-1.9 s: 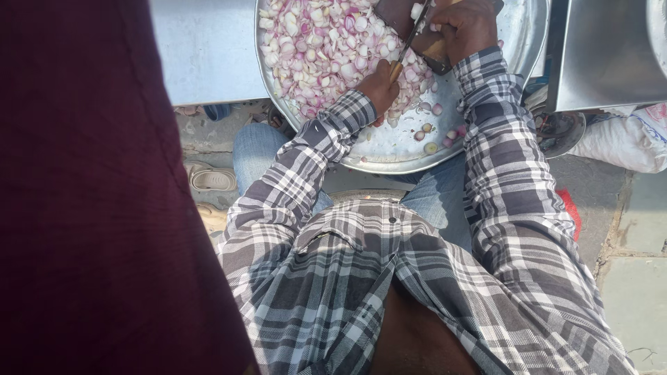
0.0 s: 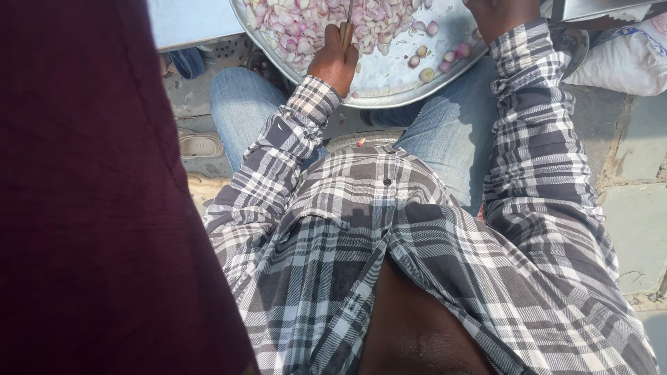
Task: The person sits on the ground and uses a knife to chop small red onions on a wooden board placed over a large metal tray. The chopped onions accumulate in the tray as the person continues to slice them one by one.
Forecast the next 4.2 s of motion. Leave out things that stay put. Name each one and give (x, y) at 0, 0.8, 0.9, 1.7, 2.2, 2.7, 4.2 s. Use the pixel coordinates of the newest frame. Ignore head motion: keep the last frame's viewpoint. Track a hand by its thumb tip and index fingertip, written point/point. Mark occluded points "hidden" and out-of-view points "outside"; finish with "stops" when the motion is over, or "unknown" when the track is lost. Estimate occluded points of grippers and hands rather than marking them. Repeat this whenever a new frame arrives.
knife with wooden handle: (349, 18) (382, 10) (389, 2) outside outside outside outside
left hand: (355, 51)/(340, 41) (376, 54)/(362, 39) (381, 49)/(367, 32) (393, 25)/(380, 14) (394, 28)/(382, 16) (396, 33)/(386, 22) (393, 27)/(380, 16)

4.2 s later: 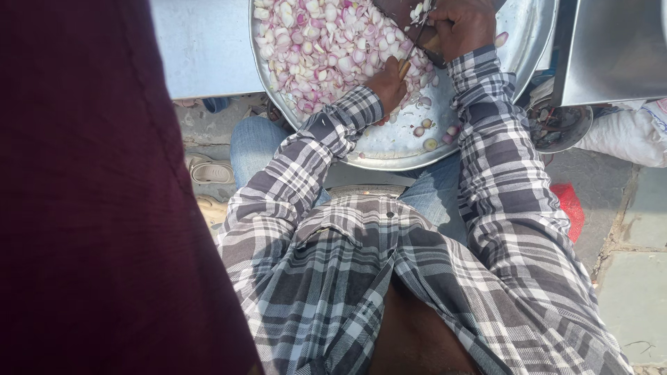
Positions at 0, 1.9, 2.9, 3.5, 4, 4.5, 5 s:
knife with wooden handle: (412, 49) (366, 74) (380, 79) (376, 81) (392, 76) (417, 44) (431, 36)
small peeled red onion: hidden hidden hidden hidden (450, 40) (445, 20) (445, 22)
handful of small peeled onions: hidden hidden (458, 68) (426, 96) stops
left hand: (403, 85)/(393, 75) (365, 103)/(353, 93) (372, 114)/(360, 100) (371, 114)/(359, 101) (382, 112)/(371, 100) (409, 80)/(396, 71) (419, 69)/(408, 58)

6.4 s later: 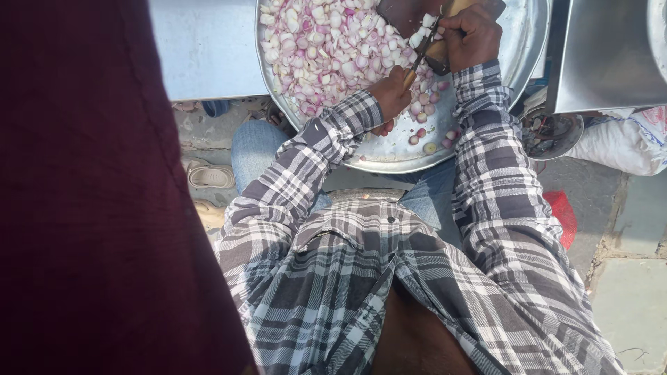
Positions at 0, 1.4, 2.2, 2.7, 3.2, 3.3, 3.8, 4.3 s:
knife with wooden handle: (420, 56) (417, 54) (421, 52) (384, 61) (381, 79) stops
left hand: (408, 94)/(401, 83) (408, 88)/(399, 78) (415, 91)/(409, 84) (381, 97)/(369, 88) (378, 104)/(368, 92) (376, 102)/(366, 90) (377, 103)/(367, 91) (376, 108)/(364, 96)
right hand: (446, 26)/(444, 22) (447, 31)/(442, 29) (445, 25)/(441, 21) (444, 28)/(445, 19) (458, 77)/(461, 71) (456, 89)/(455, 83) (437, 98)/(439, 95) (438, 104)/(443, 98)

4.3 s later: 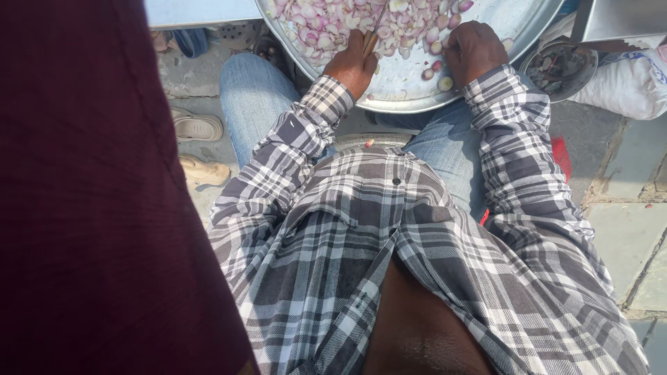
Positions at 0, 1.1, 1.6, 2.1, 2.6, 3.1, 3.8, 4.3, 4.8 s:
knife with wooden handle: (379, 20) outside outside outside outside outside outside outside (377, 4)
left hand: (374, 56)/(360, 41) (420, 14)/(407, 3) (414, 27)/(402, 14) (414, 31)/(403, 18) (416, 34)/(407, 23) (410, 24)/(400, 13) (419, 32)/(410, 20) (416, 27)/(406, 17) (373, 42)/(358, 26)
right hand: (448, 51)/(454, 43) outside outside outside outside outside outside outside (466, 11)/(464, 3)

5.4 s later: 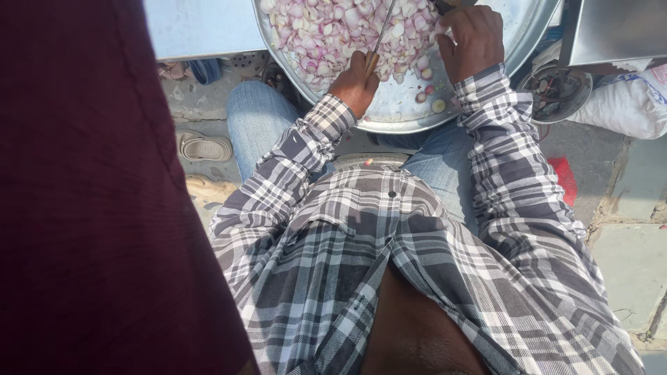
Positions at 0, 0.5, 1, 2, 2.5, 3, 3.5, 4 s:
knife with wooden handle: (380, 36) (410, 11) (416, 10) (414, 15) (418, 20) (414, 17) (410, 11) outside
small peeled red onion: (442, 30) outside outside outside outside outside outside hidden
left hand: (376, 76)/(363, 62) (399, 53)/(388, 42) (406, 48)/(395, 39) (408, 57)/(399, 47) (406, 58)/(400, 48) (403, 51)/(394, 41) (404, 53)/(397, 45) (378, 51)/(363, 39)
right hand: (448, 39)/(446, 31) outside outside outside outside outside outside outside

